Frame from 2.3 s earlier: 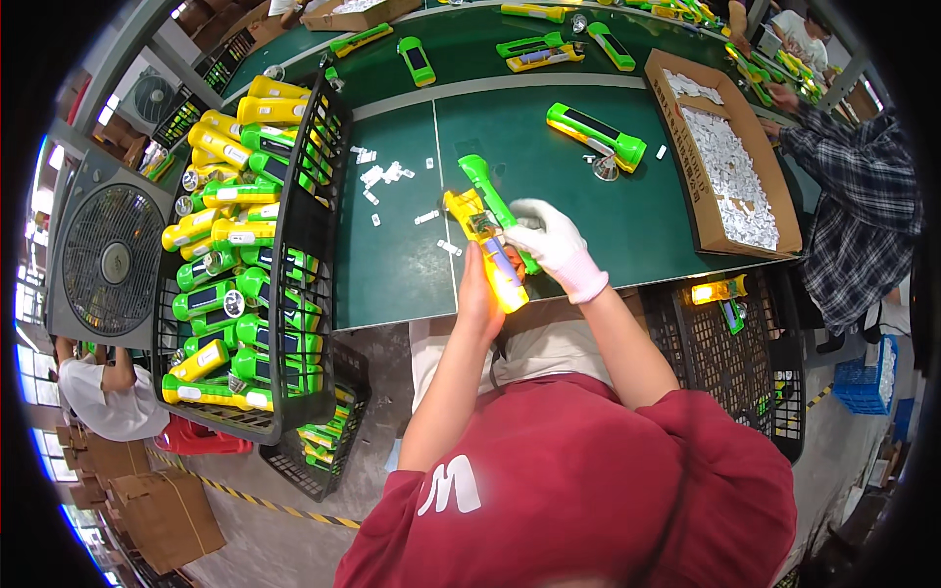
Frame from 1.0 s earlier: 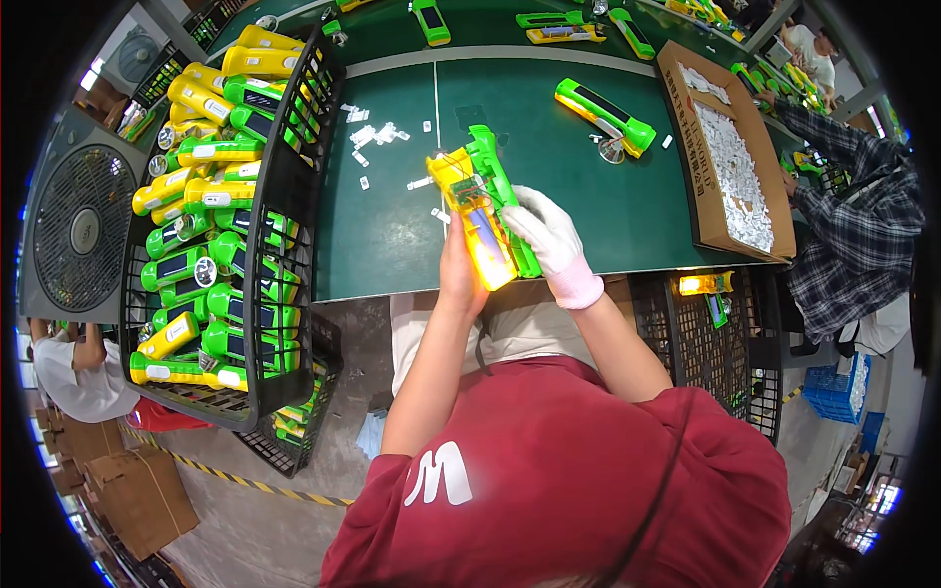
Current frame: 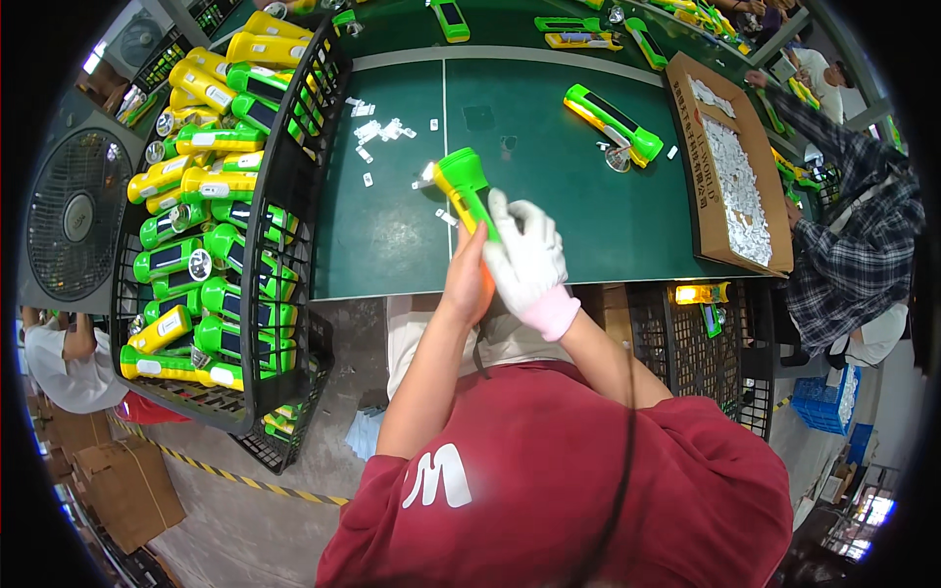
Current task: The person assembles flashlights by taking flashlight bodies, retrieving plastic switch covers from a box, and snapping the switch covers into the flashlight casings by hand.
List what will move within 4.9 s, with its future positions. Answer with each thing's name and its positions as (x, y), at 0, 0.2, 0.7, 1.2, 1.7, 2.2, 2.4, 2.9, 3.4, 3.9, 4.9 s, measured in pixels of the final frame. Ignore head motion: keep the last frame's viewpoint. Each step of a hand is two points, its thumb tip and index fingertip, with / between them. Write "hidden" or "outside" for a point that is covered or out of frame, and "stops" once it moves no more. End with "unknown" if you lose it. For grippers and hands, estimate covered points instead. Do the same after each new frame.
green and yellow flashlight: (473, 209) (455, 224) (483, 231) (483, 230) (484, 231) (489, 228) (501, 227) (518, 225) (519, 227) (522, 226) (512, 233)
white oblong switch cover: hidden hidden hidden hidden hidden (641, 159) (570, 200) (521, 206) (520, 209) (520, 211) (513, 210)
left hand: (470, 221)/(483, 202) (454, 229)/(462, 212) (480, 242)/(486, 221) (479, 240)/(486, 220) (480, 244)/(487, 223) (489, 242)/(496, 221) (503, 243)/(506, 217) (527, 242)/(514, 205) (525, 239)/(520, 207) (526, 240)/(518, 208) (511, 217)/(517, 216)
right hand: (489, 253)/(496, 202) (522, 311)/(516, 290) (706, 117)/(699, 115) (693, 94)/(691, 94) (699, 96)/(697, 94) (653, 155)/(650, 141) (576, 191)/(576, 178) (523, 195)/(519, 180) (522, 201)/(517, 184) (525, 202)/(515, 191) (516, 214)/(516, 158)

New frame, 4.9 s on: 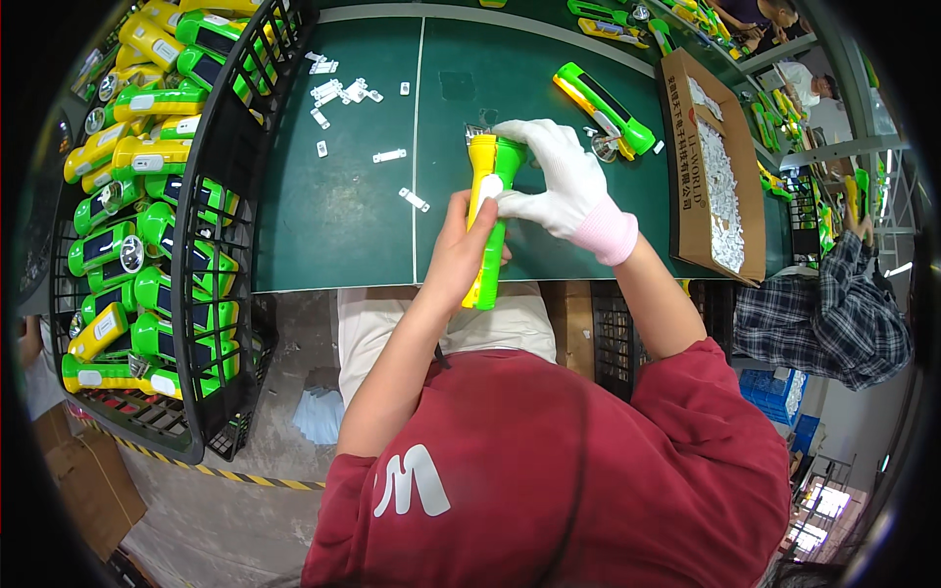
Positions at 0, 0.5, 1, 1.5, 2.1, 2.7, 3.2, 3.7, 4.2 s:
green and yellow flashlight: (488, 220) (493, 229) (482, 235) (492, 244) (504, 263) (530, 228) (556, 221) (505, 223) (473, 232)
white oblong switch cover: (490, 193) (492, 203) (480, 211) (485, 247) (499, 241) (522, 218) (555, 207) (505, 209) (460, 211)
left hand: (489, 202)/(492, 199) (494, 206)/(499, 208) (481, 211)/(492, 213) (497, 251)/(504, 229) (509, 246)/(520, 253) (527, 268)/(511, 237) (560, 282)/(549, 244) (508, 283)/(499, 219) (485, 233)/(487, 221)
right hand: (498, 200)/(503, 135) (492, 158)/(490, 160) (480, 166)/(484, 164) (541, 184)/(487, 190) (546, 188)/(491, 173) (554, 154)/(539, 152) (623, 147)/(547, 142) (493, 222)/(511, 195) (689, 202)/(687, 197)

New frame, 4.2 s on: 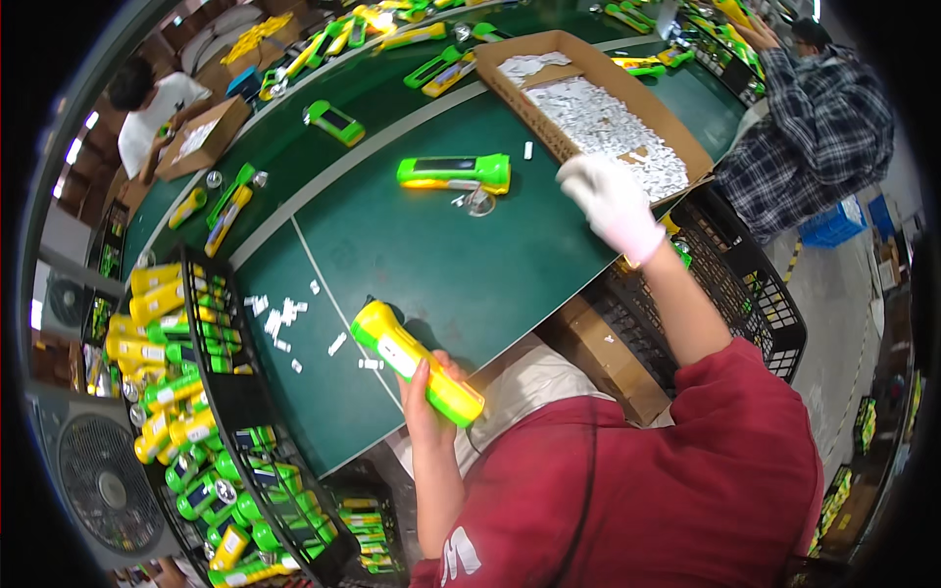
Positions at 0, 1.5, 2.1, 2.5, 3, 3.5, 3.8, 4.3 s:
green and yellow flashlight: (416, 363) (434, 339) (437, 339) stops
white oblong switch cover: (397, 356) (410, 329) (415, 328) (413, 330) (420, 331) stops
small white switch piece: hidden (445, 307) (438, 317) (434, 323) (435, 325) (436, 327) (436, 322) hidden
left hand: (421, 360)/(425, 345) (420, 343)/(430, 315) (424, 340)/(435, 313) (421, 345)/(434, 315) (429, 347)/(439, 316) stops
right hand: (572, 188)/(570, 183) (454, 296)/(446, 289) (436, 314)/(432, 304) (436, 317)/(430, 307) (438, 321)/(435, 310) (441, 322)/(440, 309) (438, 318)/(437, 305) (436, 319)/(431, 291)

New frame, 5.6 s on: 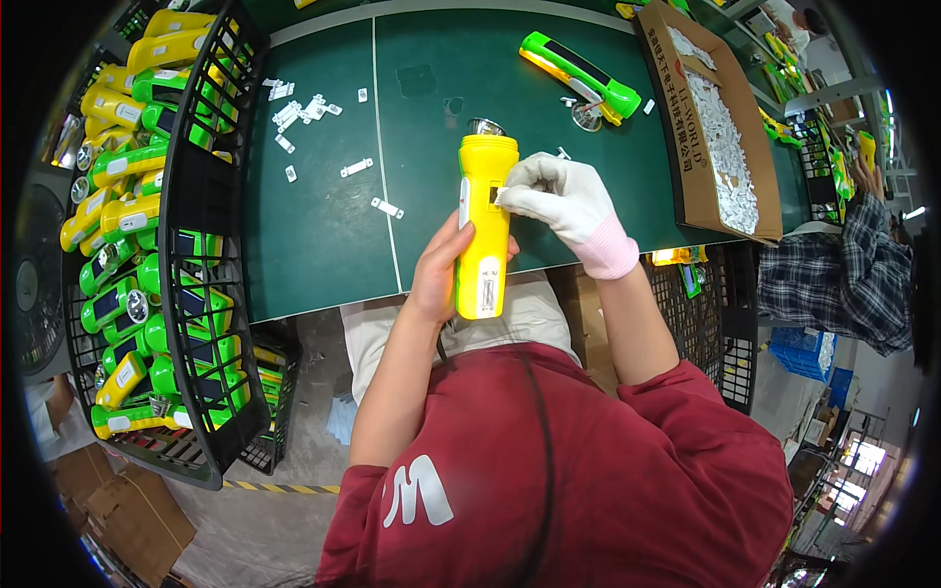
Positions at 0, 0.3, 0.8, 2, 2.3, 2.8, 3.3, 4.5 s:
green and yellow flashlight: (484, 225) (484, 224) (484, 228) (485, 219) (485, 220) (473, 193) (463, 229) outside
white oblong switch cover: (465, 201) (466, 203) (469, 204) (456, 199) (455, 201) (449, 170) (505, 197) hidden
small white switch piece: (500, 197) (498, 203) (501, 199) hidden hidden (482, 155) (528, 226) hidden
left hand: (467, 219)/(495, 200) (470, 222)/(497, 202) (478, 224)/(497, 202) (462, 215)/(481, 196) (461, 217)/(480, 197) (448, 206)/(466, 172) (347, 199)/(454, 199) (353, 227)/(343, 217)
right hand: (505, 201)/(508, 192) (504, 204)/(504, 197) (502, 199)/(508, 182) (482, 176)/(479, 151) (486, 172)/(473, 148) (540, 183)/(556, 140) (535, 219)/(532, 166) outside

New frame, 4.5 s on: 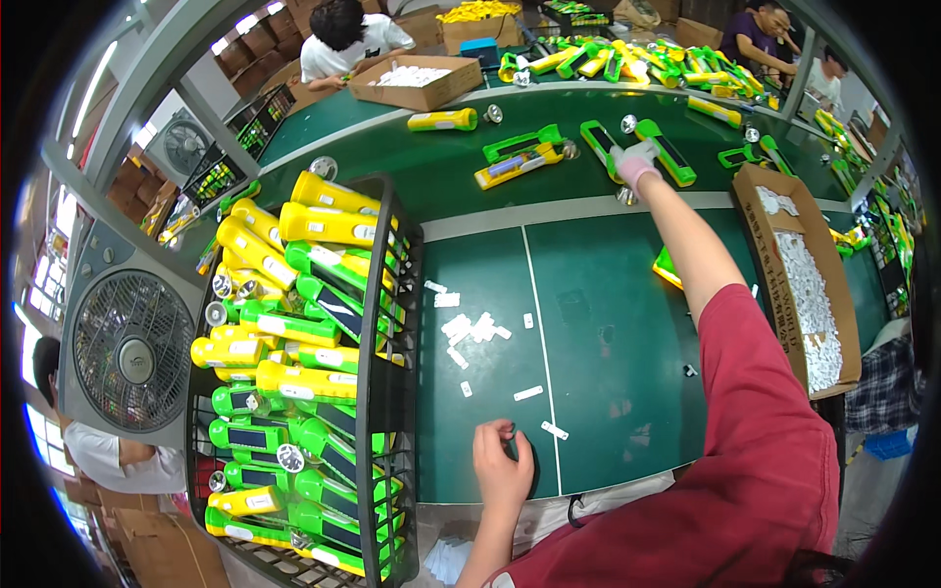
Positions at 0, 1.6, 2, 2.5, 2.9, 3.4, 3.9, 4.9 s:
green and yellow flashlight: (603, 150) (694, 207) stops
green and yellow flashlight: (669, 266) (600, 418) (582, 435) (567, 441) (578, 436) (579, 434) (585, 436) (565, 458)
left hand: (517, 434)/(510, 426) (633, 478)/(625, 445) (609, 490)/(611, 454) (561, 488)/(570, 466) (553, 490)/(586, 468) (562, 488)/(585, 455) (571, 503)/(580, 455) (577, 539)/(619, 468)
right hand: (613, 143)/(648, 141) (643, 472)/(653, 419) (615, 495)/(624, 434) (606, 500)/(605, 441) (621, 492)/(613, 436) (622, 484)/(621, 429) (619, 494)/(635, 419) (627, 466)/(619, 415)

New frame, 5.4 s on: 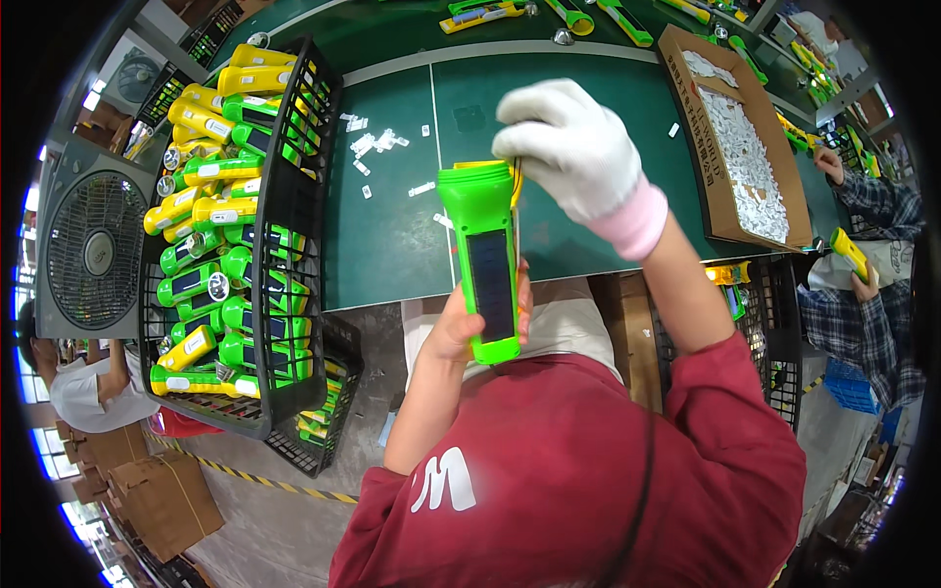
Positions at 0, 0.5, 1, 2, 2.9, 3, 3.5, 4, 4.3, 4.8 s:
green and yellow flashlight: (485, 262) (497, 250) (481, 225) (474, 240) (480, 237) (481, 238) (481, 243) (490, 231) (497, 216) (493, 207)
left hand: (470, 323)/(521, 257) (517, 303)/(525, 247) (444, 236)/(493, 207) (448, 236)/(487, 217) (456, 239)/(495, 232) (456, 240)/(496, 232) (459, 240)/(494, 232) (519, 292)/(503, 231) (521, 277)/(507, 223) (515, 259)/(502, 214)
right hand: (526, 162)/(514, 149) (530, 112)/(485, 103) (491, 252)/(497, 190) (482, 262)/(493, 202) (486, 256)/(494, 202) (485, 257)/(493, 203) (490, 260)/(498, 206) (515, 243)/(520, 203) (674, 166)/(668, 156) (692, 94)/(698, 94)

